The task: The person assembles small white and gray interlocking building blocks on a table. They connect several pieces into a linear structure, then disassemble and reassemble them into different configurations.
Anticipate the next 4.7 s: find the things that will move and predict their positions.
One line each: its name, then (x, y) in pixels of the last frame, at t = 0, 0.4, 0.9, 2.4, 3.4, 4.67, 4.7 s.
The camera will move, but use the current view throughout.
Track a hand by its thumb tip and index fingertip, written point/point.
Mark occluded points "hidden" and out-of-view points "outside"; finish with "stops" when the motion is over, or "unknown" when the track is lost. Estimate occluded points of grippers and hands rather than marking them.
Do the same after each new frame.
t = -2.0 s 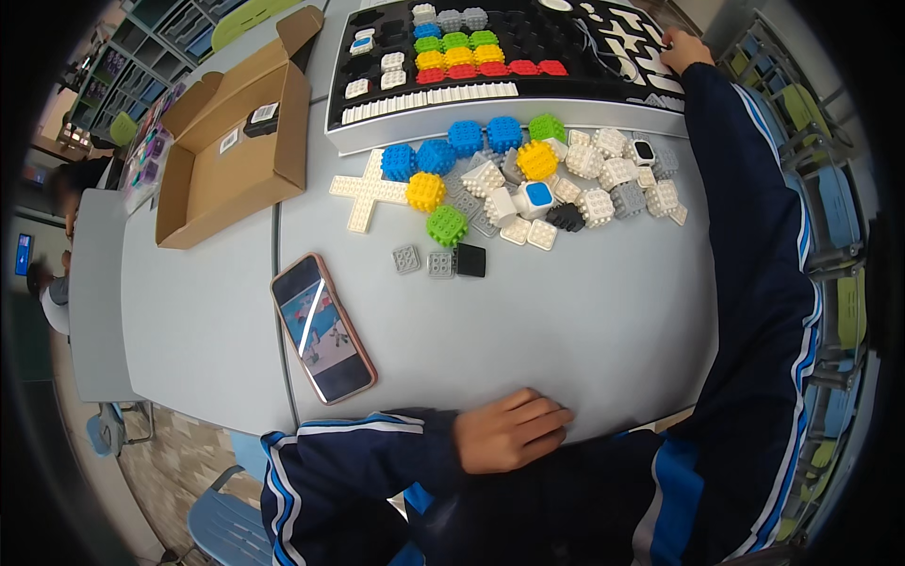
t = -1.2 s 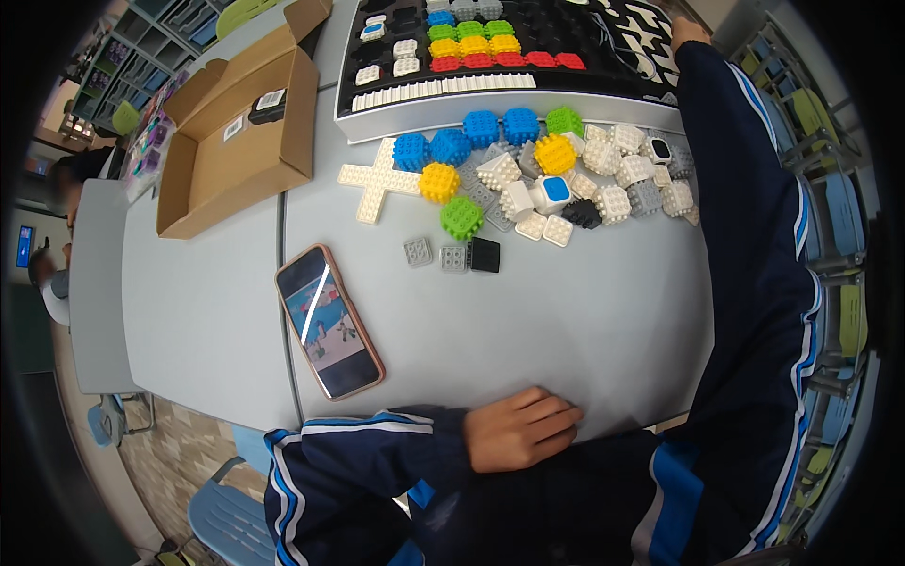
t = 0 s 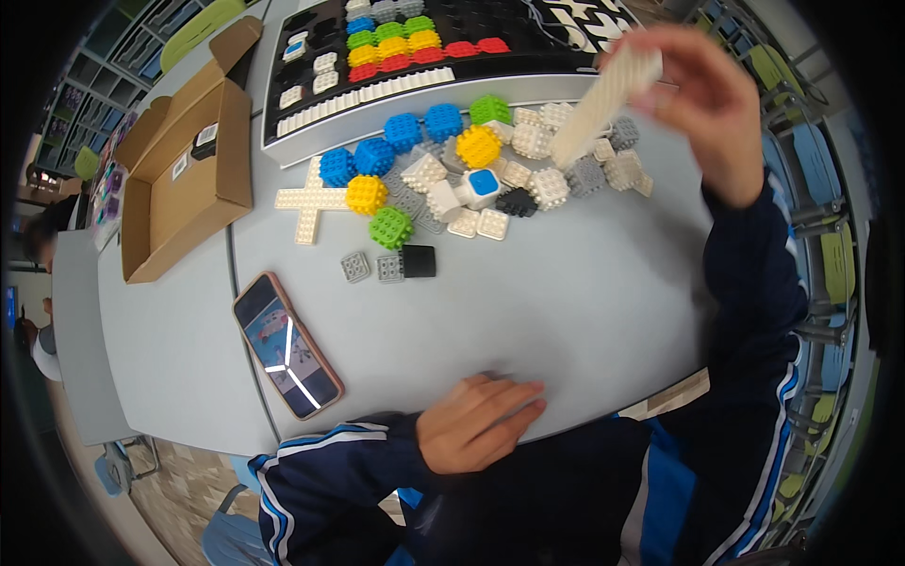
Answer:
long white studded plate: (601, 108) (535, 315) (533, 314) (522, 284) (526, 304) (520, 317) (520, 317)
white studded cube: (549, 187) (549, 187) (549, 187) (549, 187) (549, 187) (545, 324) (543, 325)
left hand: (513, 420)/(535, 405) (481, 364)/(510, 349) (486, 347)/(512, 326) (467, 327)/(489, 305) (472, 342)/(486, 323) (482, 351)/(483, 297) (482, 351)/(485, 295)
right hand: (631, 107)/(632, 56) (573, 335)/(578, 319) (565, 327)/(558, 314) (568, 303)/(563, 288) (577, 323)/(574, 305) (537, 347)/(540, 307) (532, 351)/(535, 311)

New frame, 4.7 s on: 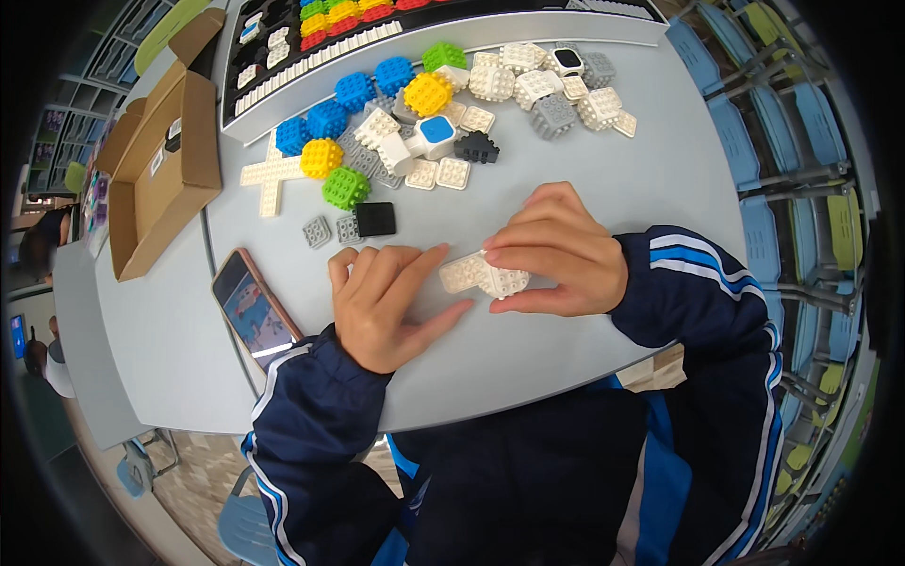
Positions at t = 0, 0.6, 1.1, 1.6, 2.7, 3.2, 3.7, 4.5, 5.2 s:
long white studded plate: (484, 270) (484, 270) (484, 270) (482, 266) (482, 261) (482, 258) (483, 259) (479, 261) (496, 251)
white studded cube: (505, 275) (462, 276) (505, 262) (498, 263) (501, 261) (505, 262) (498, 260) (498, 262) (493, 252)
left hand: (452, 308)/(443, 247) (443, 306)/(445, 230) (453, 294)/(455, 233) (447, 294)/(455, 261) (451, 291)/(452, 260) (456, 287)/(454, 256) (454, 288)/(454, 259) (452, 289)/(453, 259) (451, 290)/(448, 244)
right hand: (501, 304)/(493, 259) (466, 305)/(451, 261) (502, 289)/(494, 243) (499, 293)/(488, 247) (502, 296)/(489, 245) (506, 290)/(498, 245) (503, 286)/(493, 244) (501, 297)/(486, 244) (561, 138)/(553, 99)

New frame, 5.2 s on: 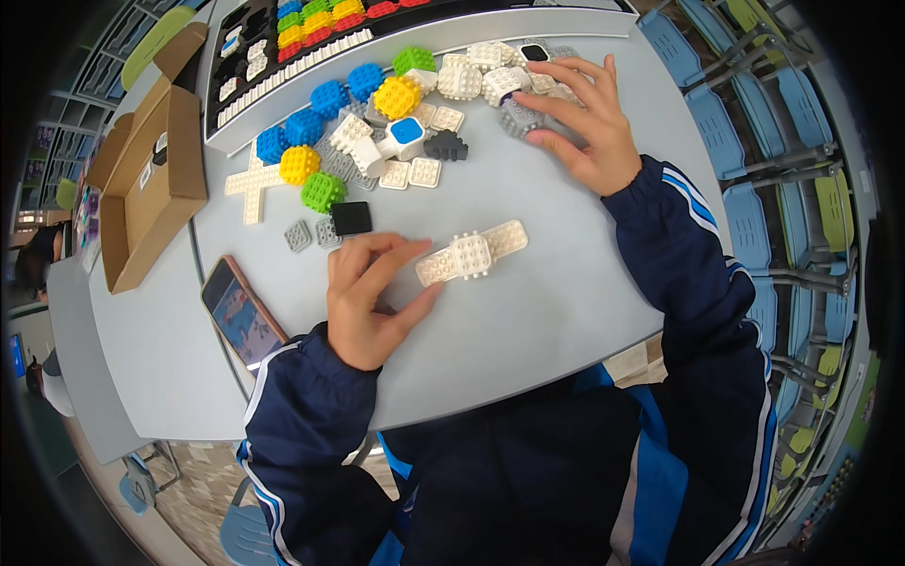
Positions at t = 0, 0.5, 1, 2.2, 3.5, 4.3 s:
gray studded cube: (520, 116) (519, 232) (510, 235) (508, 228) (512, 235) (516, 234)
gray studded cube: (564, 59) (564, 59) (564, 59) (555, 62) (430, 279) (431, 273)
left hand: (432, 295)/(425, 248) (461, 285)/(453, 221) (462, 281)/(459, 227) (391, 114)/(391, 82) (427, 304)/(406, 270) (428, 326)/(422, 294)
right hand: (535, 139)/(524, 101) (531, 255)/(513, 212) (527, 258)/(505, 217) (564, 80)/(559, 44) (520, 258)/(505, 199) (528, 287)/(526, 246)

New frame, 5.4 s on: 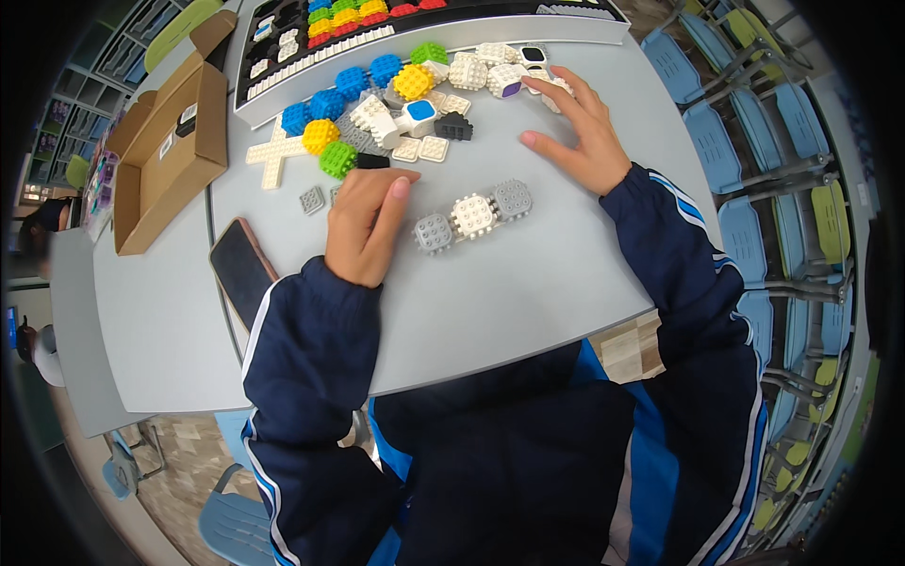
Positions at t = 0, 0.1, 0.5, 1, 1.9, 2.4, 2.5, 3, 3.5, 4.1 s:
long white studded plate: (474, 224) (474, 224) (474, 224) (474, 224) (474, 224) (474, 224) (474, 224) (474, 224) (492, 252) (482, 262)
gray studded cube: (512, 200) (512, 200) (512, 200) (512, 200) (521, 201) (522, 212) (525, 206) (514, 203) (514, 201) (513, 226)
gray studded cube: (433, 233) (433, 233) (433, 233) (433, 233) (447, 238) (437, 244) (435, 240) (427, 224) (419, 218) (419, 218)
black wedge block: (372, 163) (380, 154) (381, 133) (376, 138) (367, 147) stops
black wedge block: (452, 127) (452, 127) (452, 127) (492, 103) (512, 97) stops
left hand: (396, 184)/(412, 179) (408, 176)/(428, 175) (429, 158)/(441, 138) (401, 172)/(412, 153) (470, 245)/(475, 182) (471, 253)/(473, 198) (467, 250)/(469, 191) (475, 285)/(482, 226) (468, 266)/(478, 255) (444, 287)/(477, 263)
right hand: (530, 138)/(526, 86) (529, 136)/(523, 85) (509, 96)/(508, 63) (471, 141)/(456, 130) (519, 235)/(495, 183) (520, 260)/(498, 194) (525, 252)/(504, 188) (524, 245)/(494, 189) (526, 241)/(490, 185) (514, 268)/(480, 205)

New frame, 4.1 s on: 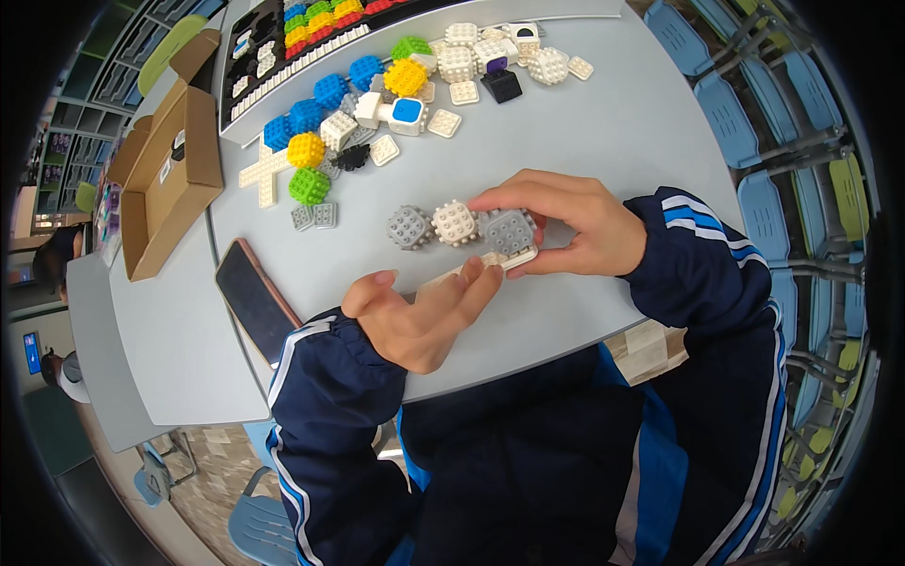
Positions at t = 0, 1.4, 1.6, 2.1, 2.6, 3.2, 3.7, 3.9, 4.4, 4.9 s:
long white studded plate: (477, 272) (480, 295) (475, 301) (487, 286) (497, 289) (495, 252) (506, 268) (503, 271) (513, 271) (516, 273)
white studded cube: (454, 222) (454, 222) (454, 222) (454, 222) (454, 222) (460, 225) (478, 249) (480, 252) (481, 257) (482, 261)
gray studded cube: (508, 231) (524, 259) (522, 266) (520, 261) (533, 263) (523, 215) (533, 226) (531, 232) (528, 245) (525, 253)
left hand: (443, 297)/(474, 271) (465, 299)/(495, 295) (467, 306)/(493, 304) (475, 299)/(482, 300) (481, 295)/(477, 294) (468, 240)/(466, 195) (484, 265)/(469, 219) (489, 269)/(477, 217) (493, 282)/(481, 226) (492, 284)/(478, 230)
right hand: (515, 273)/(472, 209) (531, 291)/(496, 236) (531, 301)/(491, 244) (515, 287)/(484, 234) (523, 284)/(513, 235) (529, 233)/(497, 199) (510, 258)/(493, 221) (505, 261)/(489, 223) (503, 272)/(485, 232) (499, 273)/(473, 237)

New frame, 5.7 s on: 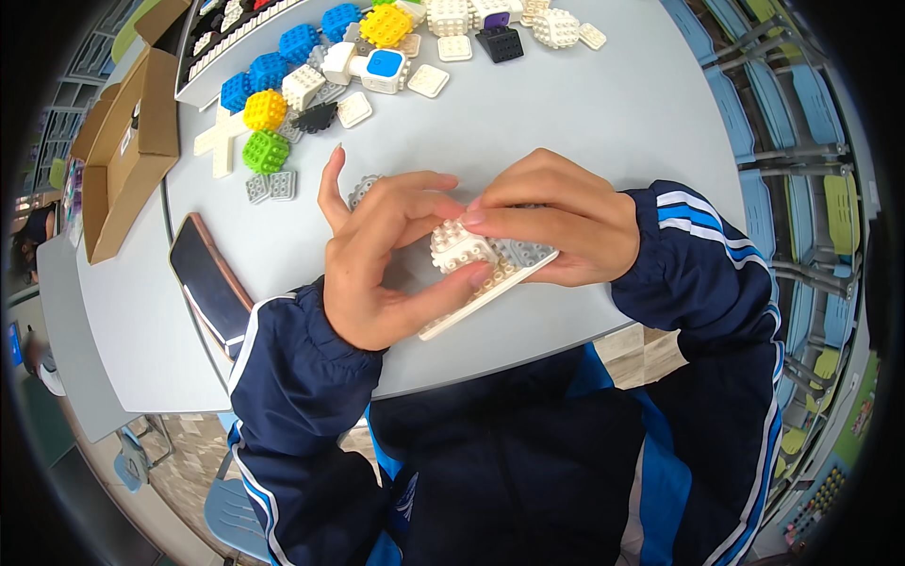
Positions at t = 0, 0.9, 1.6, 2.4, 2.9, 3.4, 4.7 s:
long white studded plate: (486, 291) (505, 288) (489, 287) (496, 261) (502, 221) (504, 246) (508, 237)
white studded cube: (461, 249) (467, 267) (481, 257) (491, 227) (499, 190) (499, 218) (510, 201)
gray studded cube: (523, 250) (531, 259) (543, 246) (555, 221) (559, 186) (557, 212) (569, 204)
gray studded cube: (369, 195) (369, 195) (369, 195) (371, 198) (372, 200) (399, 220) (428, 216)
left hand: (474, 274)/(458, 220) (475, 298)/(459, 243) (456, 275)/(458, 215) (464, 280)/(422, 146) (382, 227)/(372, 131) (416, 258)/(397, 185) (418, 240)/(437, 175)
right hand: (491, 275)/(466, 222) (495, 283)/(473, 227) (500, 275)/(474, 216) (509, 247)/(493, 193) (510, 237)/(490, 161) (508, 246)/(485, 186) (519, 225)/(503, 167)

